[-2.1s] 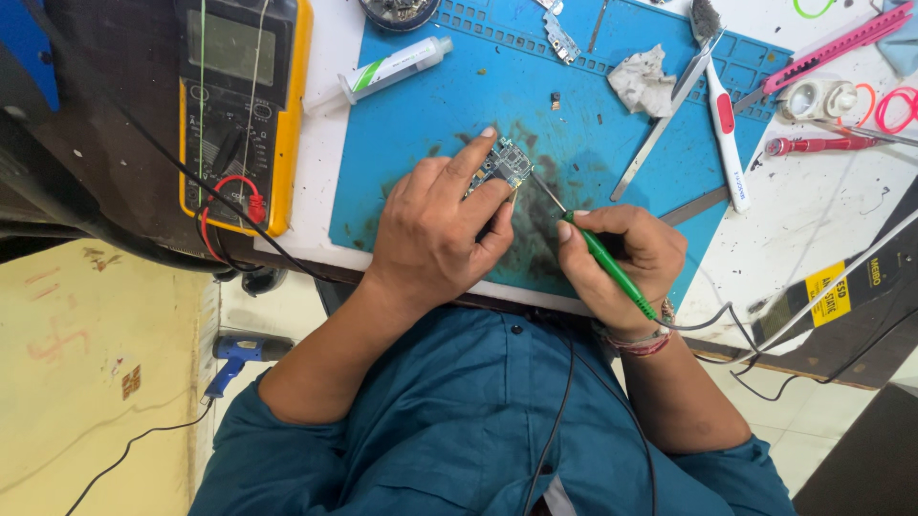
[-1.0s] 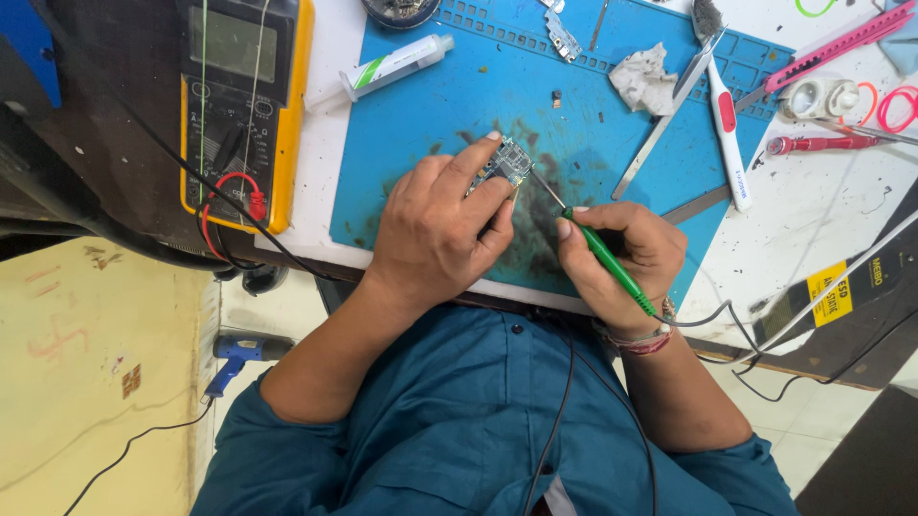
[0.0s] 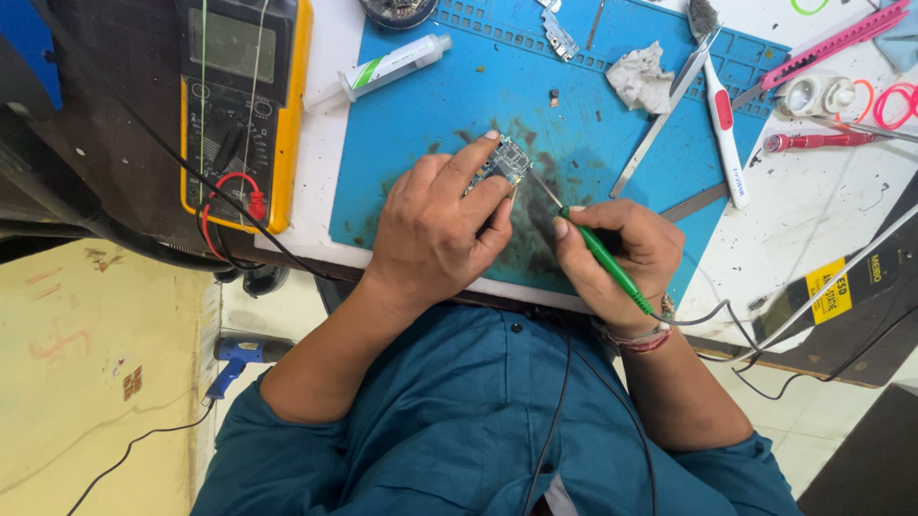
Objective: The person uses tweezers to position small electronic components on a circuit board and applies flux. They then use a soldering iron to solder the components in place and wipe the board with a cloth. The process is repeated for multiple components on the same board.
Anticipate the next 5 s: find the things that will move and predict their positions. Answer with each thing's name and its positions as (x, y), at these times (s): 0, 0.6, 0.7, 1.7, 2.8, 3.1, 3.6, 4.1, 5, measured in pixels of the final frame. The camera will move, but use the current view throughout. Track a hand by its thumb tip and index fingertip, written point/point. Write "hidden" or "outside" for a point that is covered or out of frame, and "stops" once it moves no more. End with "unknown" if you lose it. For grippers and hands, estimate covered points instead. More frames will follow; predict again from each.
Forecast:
green soldering iron: (600, 252) (601, 251) (600, 258) (599, 257) (599, 255) (601, 250) (622, 240) (622, 230) (618, 230)
right hand: (564, 221)/(578, 219) (565, 221)/(580, 220) (565, 221)/(580, 221) (563, 222)/(576, 221) (563, 221)/(577, 217) (566, 218)/(581, 214) (583, 209)/(592, 203) stops

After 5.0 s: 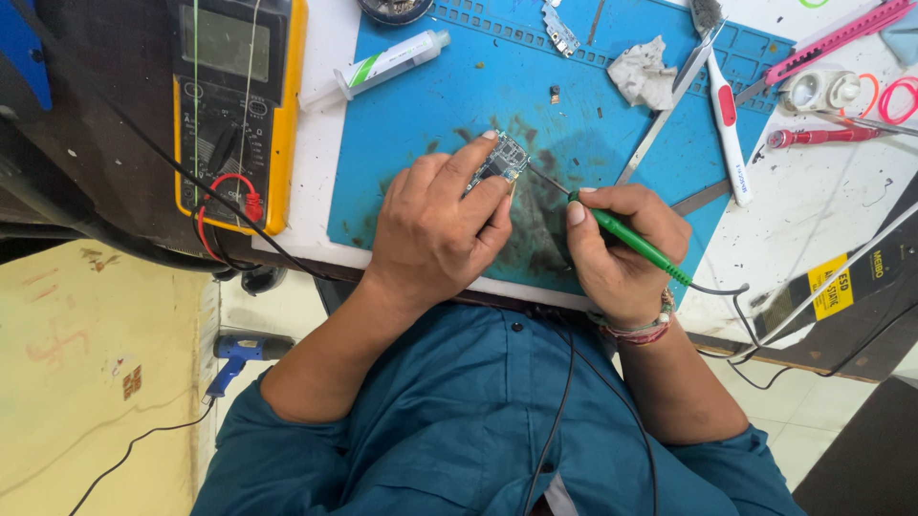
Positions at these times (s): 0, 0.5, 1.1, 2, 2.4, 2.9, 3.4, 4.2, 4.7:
green soldering iron: (617, 229) (615, 232) (612, 233) (601, 247) stops
right hand: (581, 201)/(591, 195) (578, 203)/(588, 197) (573, 206)/(583, 201) (562, 217)/(574, 213) (561, 219)/(571, 215) stops

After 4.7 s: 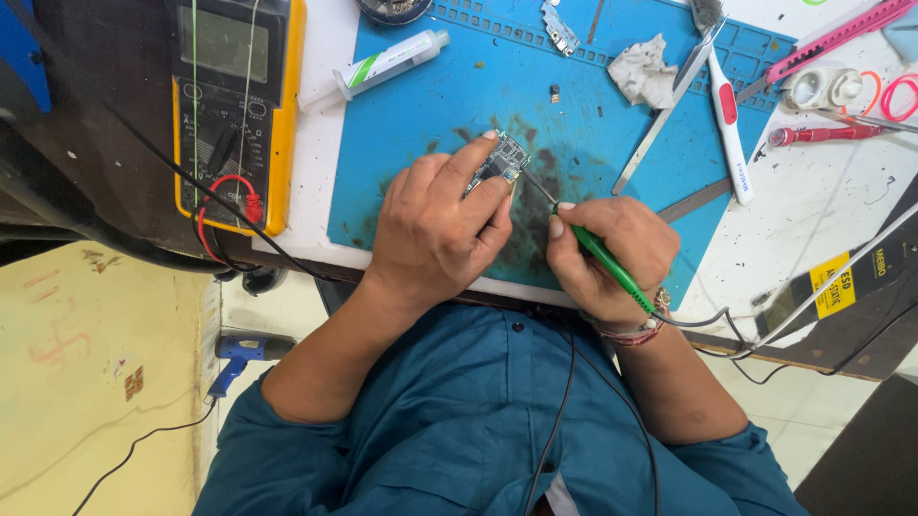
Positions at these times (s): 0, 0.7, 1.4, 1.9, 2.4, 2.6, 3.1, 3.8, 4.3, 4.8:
right hand: (559, 216)/(568, 212) (561, 215)/(572, 211) (564, 213)/(573, 210) (565, 213)/(574, 210) (563, 217)/(573, 214) (562, 218)/(571, 213) (563, 215)/(572, 214) (561, 217)/(572, 215) (567, 211)/(580, 207) (576, 209)/(589, 207)

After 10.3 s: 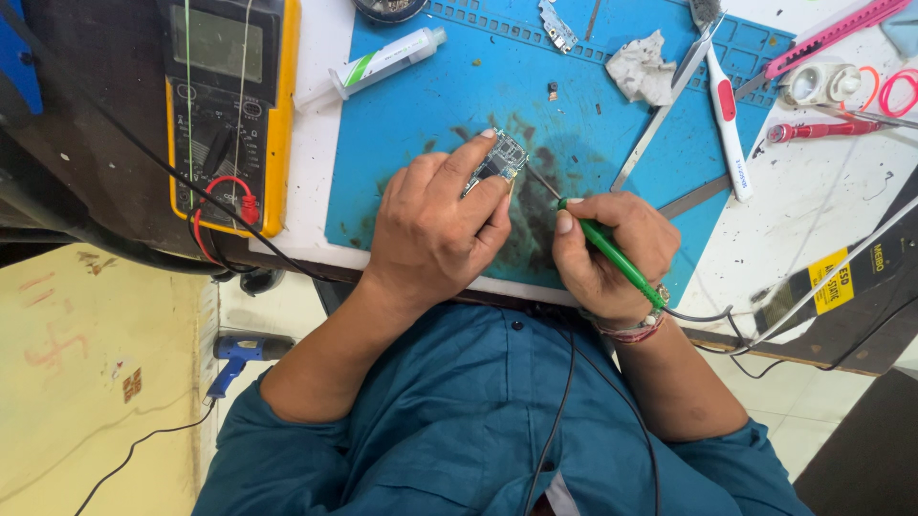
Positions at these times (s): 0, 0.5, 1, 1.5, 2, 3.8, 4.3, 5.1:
left hand: (502, 197)/(497, 182) (502, 198)/(497, 184) (503, 197)/(498, 181) (502, 197)/(497, 182) (502, 195)/(498, 181) (508, 194)/(512, 177) (510, 194)/(515, 177) (504, 194)/(506, 178)

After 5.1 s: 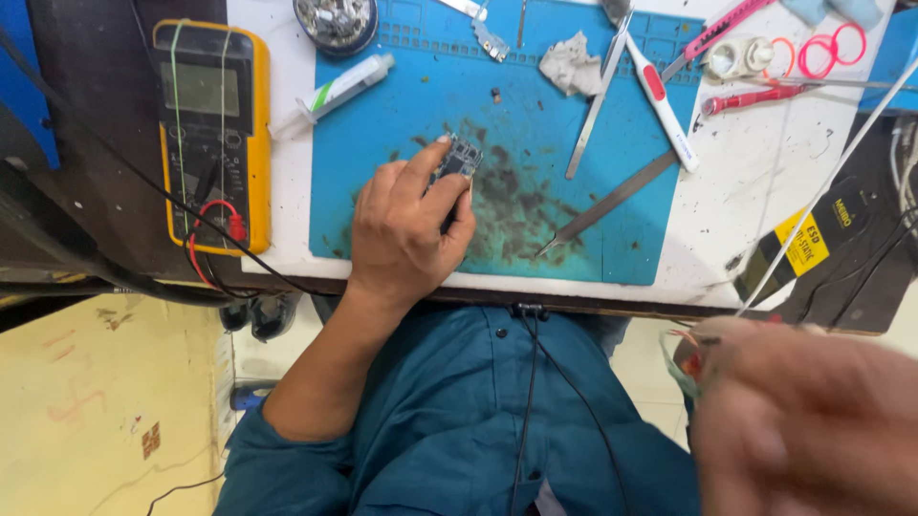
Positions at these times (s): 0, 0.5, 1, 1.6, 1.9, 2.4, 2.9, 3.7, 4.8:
silver metal tweezers: (598, 97) (598, 97) (609, 42) (547, 175) (543, 210) (530, 218) (535, 238) (514, 261) (506, 312)
crumpled white cloth: (571, 66) (571, 66) (575, 72) (492, 204) (461, 192) (467, 194) (490, 198) hidden hidden
left hand: (464, 199)/(462, 184) (468, 193)/(466, 177) (465, 196)/(460, 181) (484, 201)/(500, 186) (439, 192)/(456, 171) (443, 197)/(460, 175) (490, 258)/(486, 229) (488, 266)/(488, 258) (508, 283)/(529, 275)
right hand: (757, 210)/(754, 229) (664, 233)/(686, 247) (614, 70)/(626, 77) (547, 203)/(560, 185) (549, 229)/(549, 195) (534, 237)/(532, 208) (535, 246)/(534, 231) (521, 265)/(531, 259) (516, 302)/(503, 298)

